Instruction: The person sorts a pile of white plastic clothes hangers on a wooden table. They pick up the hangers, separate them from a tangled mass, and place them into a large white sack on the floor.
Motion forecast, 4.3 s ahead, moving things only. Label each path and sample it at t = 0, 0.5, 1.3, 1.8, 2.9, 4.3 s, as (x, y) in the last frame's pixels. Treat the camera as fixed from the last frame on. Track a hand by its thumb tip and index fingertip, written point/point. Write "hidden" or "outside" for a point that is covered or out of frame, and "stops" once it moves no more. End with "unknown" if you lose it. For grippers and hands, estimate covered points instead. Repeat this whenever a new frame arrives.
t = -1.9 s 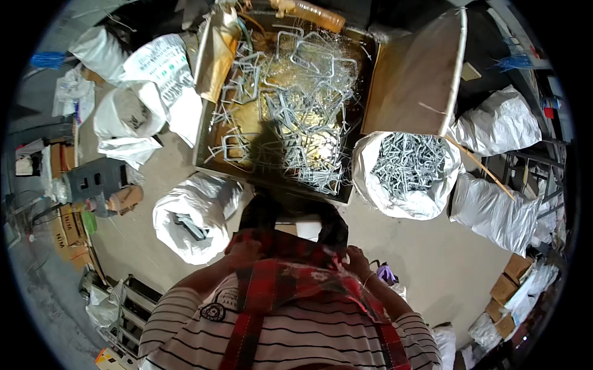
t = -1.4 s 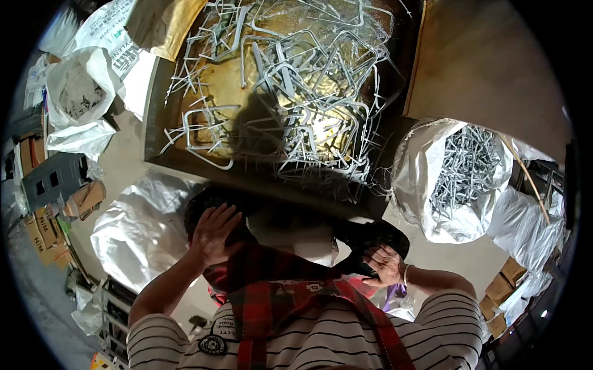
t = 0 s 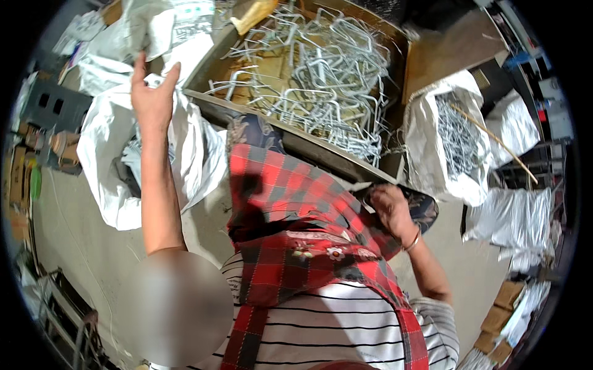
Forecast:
bunch of gray U-shaped plastic hangers: hidden hidden (330, 101) (385, 71) (344, 69) (322, 33)
left hand: (178, 63)/(146, 54) (312, 25)/(311, 38) (242, 45)/(235, 47) (225, 98)/(231, 103) (336, 55)/(342, 65) (343, 45)/(338, 45)
right hand: (377, 203)/(375, 197) (358, 114)/(362, 116) (351, 114)/(347, 109) (391, 94)/(394, 96) (336, 91)/(349, 85) (377, 74)/(374, 68)

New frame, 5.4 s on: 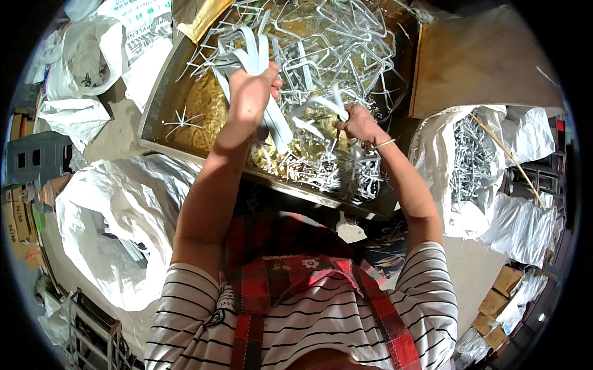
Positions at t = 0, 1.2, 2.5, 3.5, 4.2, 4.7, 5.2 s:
bunch of gray U-shaped plastic hangers: (255, 81) (299, 83) (212, 71) (263, 70) (257, 63) (311, 105) (306, 106)
left hand: (275, 67)/(278, 69) (331, 104)/(331, 91) (199, 41)/(203, 38) (256, 45)/(266, 49) (274, 52)/(275, 55) (334, 93)/(335, 96) (299, 75)/(306, 80)
right hand: (336, 124)/(343, 115) (388, 61)/(375, 69) (407, 125)/(409, 125) (370, 67)/(375, 73) (368, 78)/(369, 81) (338, 120)/(340, 105) (339, 161)/(335, 150)

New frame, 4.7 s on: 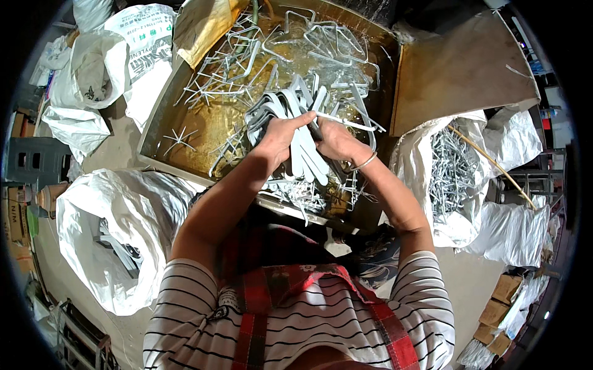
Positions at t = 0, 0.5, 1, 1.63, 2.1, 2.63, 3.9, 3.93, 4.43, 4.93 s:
bunch of gray U-shaped plastic hangers: (292, 128) (287, 129) (247, 90) (276, 100) (230, 84) (275, 113) (244, 85) (250, 92) (286, 101) (279, 102)
left hand: (311, 115)/(313, 118) (280, 100)/(287, 105) (287, 104)/(284, 95) (255, 82)/(264, 79) (206, 67)/(221, 69) (278, 95)/(279, 93) (232, 73)/(242, 72) (246, 82)/(252, 77) (301, 122)/(299, 96) (248, 88)/(273, 81)
right hand: (317, 140)/(319, 127) (317, 177)/(314, 168) (363, 154)/(358, 143) (369, 87)/(367, 89) (354, 132)/(354, 131) (323, 70)/(325, 47) (353, 77)/(327, 89) (353, 68)/(324, 83) (323, 85)/(317, 82) (326, 152)/(331, 137)

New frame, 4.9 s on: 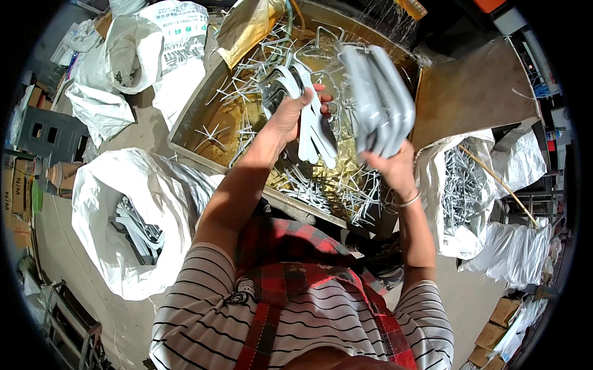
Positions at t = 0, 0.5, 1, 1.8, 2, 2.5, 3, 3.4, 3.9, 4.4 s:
white woven sack: (137, 222) (137, 222) (137, 222) (137, 222) (137, 222) (137, 222) (137, 222) (142, 213) (139, 242) (124, 243)
bunch of gray U-shaped plastic hangers: (329, 106) (319, 132) (319, 144) (333, 134) (327, 143) (343, 154) (390, 136) (220, 50) (132, 239) (129, 225)
left hand: (305, 89)/(322, 88) (311, 96)/(342, 93) (295, 94)/(331, 91) (268, 83)/(274, 89) (253, 83)/(257, 90) (221, 94)/(233, 110) (85, 253)/(78, 248) (122, 273)/(123, 266) (95, 279)/(98, 267) (87, 278)/(88, 265)
right hand: (364, 154)/(369, 143) (338, 195)/(330, 184) (348, 140)/(340, 133) (351, 148)/(351, 150) (345, 157)/(346, 158) (355, 169)/(356, 168) (393, 141)/(394, 144) (255, 74)/(261, 66) (121, 223)/(125, 213) (125, 229)/(137, 222)

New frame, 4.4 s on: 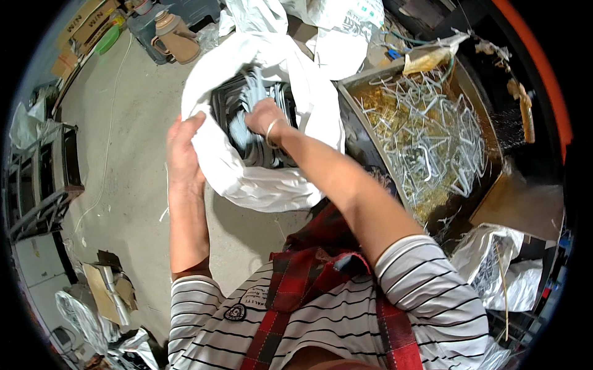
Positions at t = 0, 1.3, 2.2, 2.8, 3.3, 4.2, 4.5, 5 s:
white woven sack: (261, 125) (290, 118) stops
bunch of gray U-shaped plastic hangers: hidden (430, 158) (449, 155) (442, 141) (437, 129) (449, 139) (429, 106) (421, 110)
left hand: (199, 118)/(210, 107) (447, 113)/(445, 118) (443, 157)/(440, 141) (439, 123)/(437, 127) (433, 101)/(434, 117) (451, 139)/(445, 138) (439, 107)/(434, 107) (432, 115)/(428, 117)
right hand: (246, 116)/(260, 119) (440, 175)/(442, 173) (461, 172)/(462, 171) (452, 159)/(446, 157) (437, 154)/(427, 148) (466, 139)/(468, 134) (436, 174)/(436, 170) (421, 175)/(421, 174)

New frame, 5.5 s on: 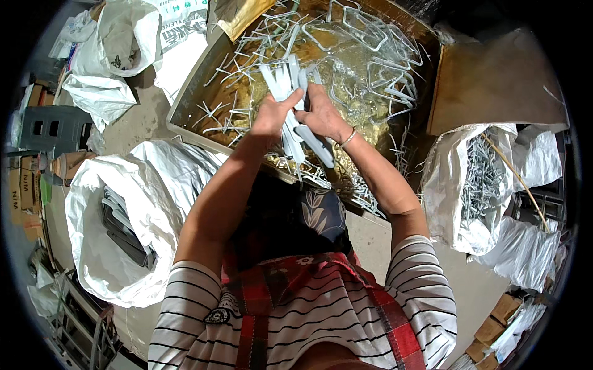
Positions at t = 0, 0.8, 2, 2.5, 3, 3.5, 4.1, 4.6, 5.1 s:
bunch of gray U-shaped plastic hangers: (292, 106) (288, 91) (235, 102) (284, 104) (289, 75) (253, 90) (231, 88) (238, 85) (226, 90)
gray U-shaped plastic hanger: hidden hidden (390, 86) (390, 86) (390, 86) (385, 82) (395, 82) (344, 103) (331, 118)
left hand: (298, 91)/(301, 90) (259, 69)/(263, 70) (236, 90)/(242, 88) (286, 87)/(287, 90) (299, 109)/(292, 92) (260, 86)/(251, 83) (230, 85)/(222, 80) (249, 82)/(237, 75) (240, 87)/(230, 84)
right hand: (297, 114)/(305, 91) (353, 116)/(352, 117) (314, 89)/(323, 92) (303, 119)/(301, 103) (339, 117)/(337, 115) (406, 97)/(402, 110) (383, 86)/(394, 85) (333, 126)/(335, 121) (349, 113)/(349, 108)

